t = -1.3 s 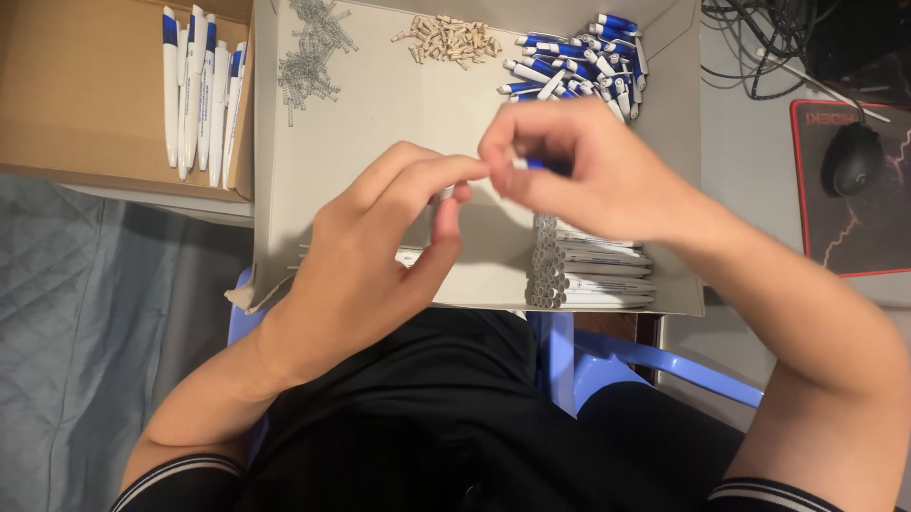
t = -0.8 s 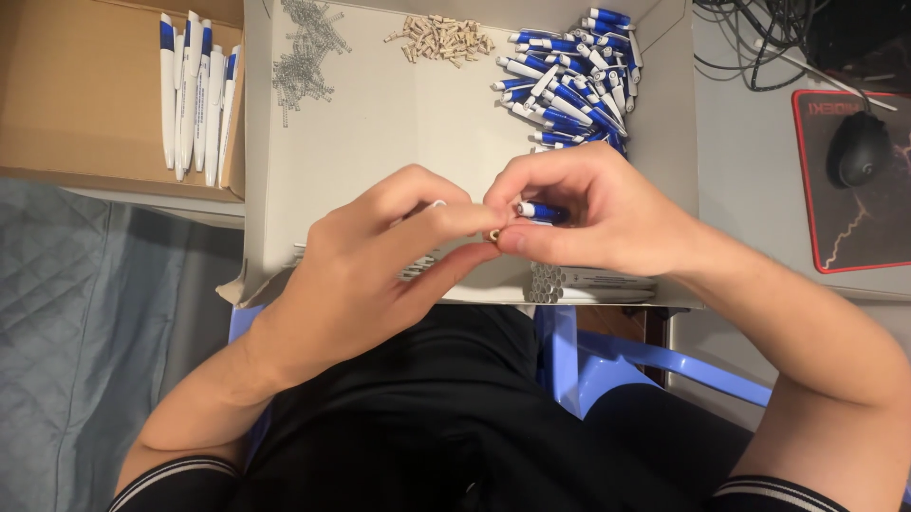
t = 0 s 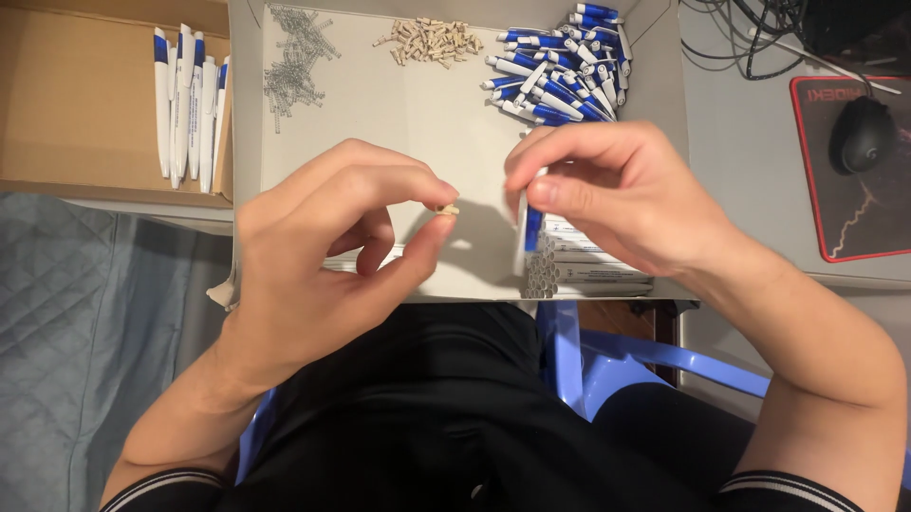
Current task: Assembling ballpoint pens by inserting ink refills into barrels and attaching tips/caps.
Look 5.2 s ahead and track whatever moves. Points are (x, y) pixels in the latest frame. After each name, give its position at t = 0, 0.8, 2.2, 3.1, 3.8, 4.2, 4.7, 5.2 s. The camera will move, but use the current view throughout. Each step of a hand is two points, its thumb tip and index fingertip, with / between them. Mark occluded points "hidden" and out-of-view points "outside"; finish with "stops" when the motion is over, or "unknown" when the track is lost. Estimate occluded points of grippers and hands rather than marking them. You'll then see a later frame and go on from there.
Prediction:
blue pen cap with white clip: (531, 225) (502, 205) (502, 206) (527, 189) (513, 207) (509, 220) (507, 229) (494, 220)
small beige click mechanism piece: (448, 210) (469, 200) hidden hidden hidden hidden hidden hidden
white printed pen barrel: hidden hidden hidden (394, 225) (417, 223) (418, 224) (455, 225) (451, 221)
left hand: (445, 210)/(444, 211) (444, 204)/(449, 207) (455, 210)/(475, 211) (434, 228)/(432, 191) (437, 237)/(447, 205) (450, 239)/(447, 201) (472, 229)/(463, 214) (468, 227)/(452, 219)
right hand: (531, 193)/(509, 186) (526, 208)/(532, 208) (507, 223)/(498, 191) (526, 199)/(515, 170) (510, 217)/(495, 190) (501, 232)/(483, 210) (501, 255)/(500, 197) (521, 226)/(511, 212)

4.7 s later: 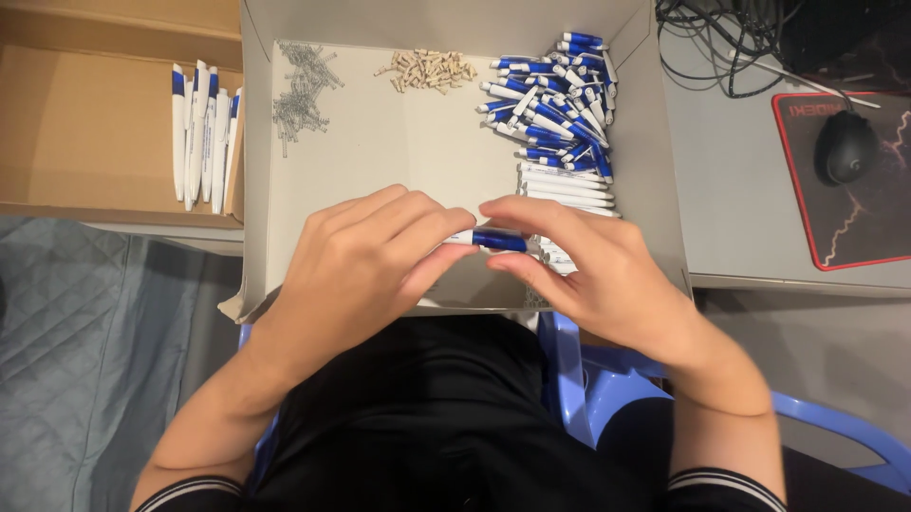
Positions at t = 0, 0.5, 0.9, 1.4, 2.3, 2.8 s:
right hand: (496, 265)/(494, 211) (516, 238)/(505, 225) (514, 239)/(508, 230) (520, 235)/(518, 241) (519, 235)/(516, 230) (518, 237)/(518, 244)

